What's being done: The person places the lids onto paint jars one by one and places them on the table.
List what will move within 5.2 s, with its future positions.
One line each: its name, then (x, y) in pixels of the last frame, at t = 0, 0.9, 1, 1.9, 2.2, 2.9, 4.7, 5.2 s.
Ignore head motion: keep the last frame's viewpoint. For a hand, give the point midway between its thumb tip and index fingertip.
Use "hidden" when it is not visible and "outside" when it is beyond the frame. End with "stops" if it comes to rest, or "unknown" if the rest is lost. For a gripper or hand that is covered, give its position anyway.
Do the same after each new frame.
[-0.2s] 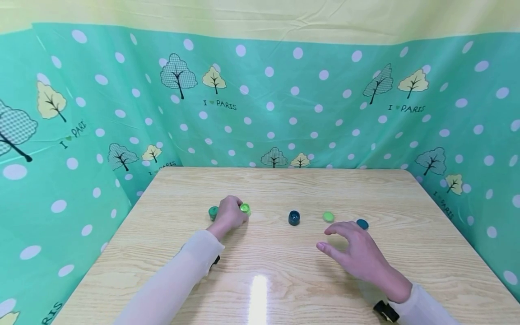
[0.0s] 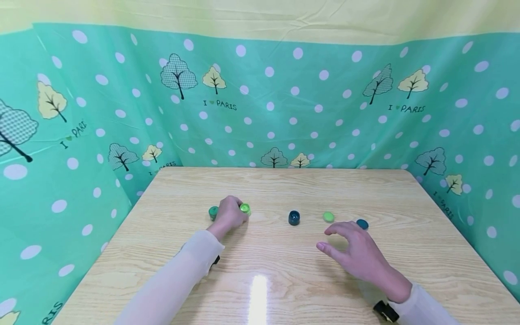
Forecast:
light green paint jar: (245, 210) (249, 212) (250, 213) (262, 221) (263, 223) (269, 230) (271, 233) (272, 233)
left hand: (241, 214) (248, 217) (249, 217) (259, 226) (261, 228) (267, 235) (269, 238) (270, 239)

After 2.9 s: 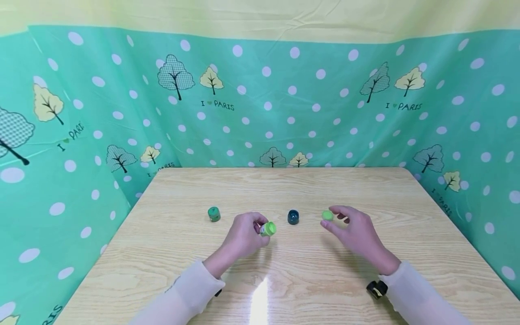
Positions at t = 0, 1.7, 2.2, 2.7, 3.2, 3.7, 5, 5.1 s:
light green jar lid: (327, 215) (327, 215) (328, 215) (326, 215) (326, 214) (323, 214) (307, 223) (305, 224)
right hand: (324, 217) (326, 215) (325, 216) (323, 215) (323, 216) (320, 217) (303, 227) (302, 228)

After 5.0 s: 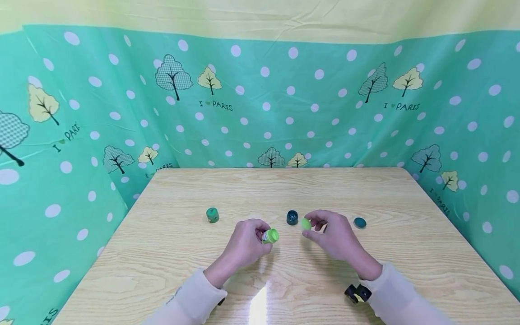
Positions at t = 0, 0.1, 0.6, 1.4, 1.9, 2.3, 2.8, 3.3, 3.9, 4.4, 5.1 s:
light green jar lid: (306, 224) (305, 225) (297, 230) (291, 233) (285, 235) (283, 237) stops
left hand: (268, 242) (268, 242) (270, 244) (271, 244) (273, 244) (274, 245) (274, 245) stops
right hand: (302, 227) (301, 228) (294, 233) (286, 236) (283, 238) (281, 240) (280, 242) stops

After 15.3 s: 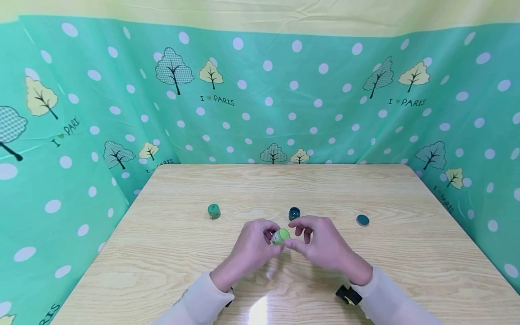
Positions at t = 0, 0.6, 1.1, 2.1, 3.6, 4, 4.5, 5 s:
light green paint jar: (279, 237) (272, 230) (253, 221) (241, 219) hidden (239, 220) stops
light green jar lid: (284, 235) (275, 227) (254, 218) (242, 216) hidden (239, 217) stops
left hand: (280, 243) (271, 235) (251, 225) (236, 221) (275, 212) (283, 212) (290, 212) (291, 213)
right hand: (284, 238) (290, 235) (297, 236) (301, 237) (309, 234) (312, 233) (315, 232) (317, 232)

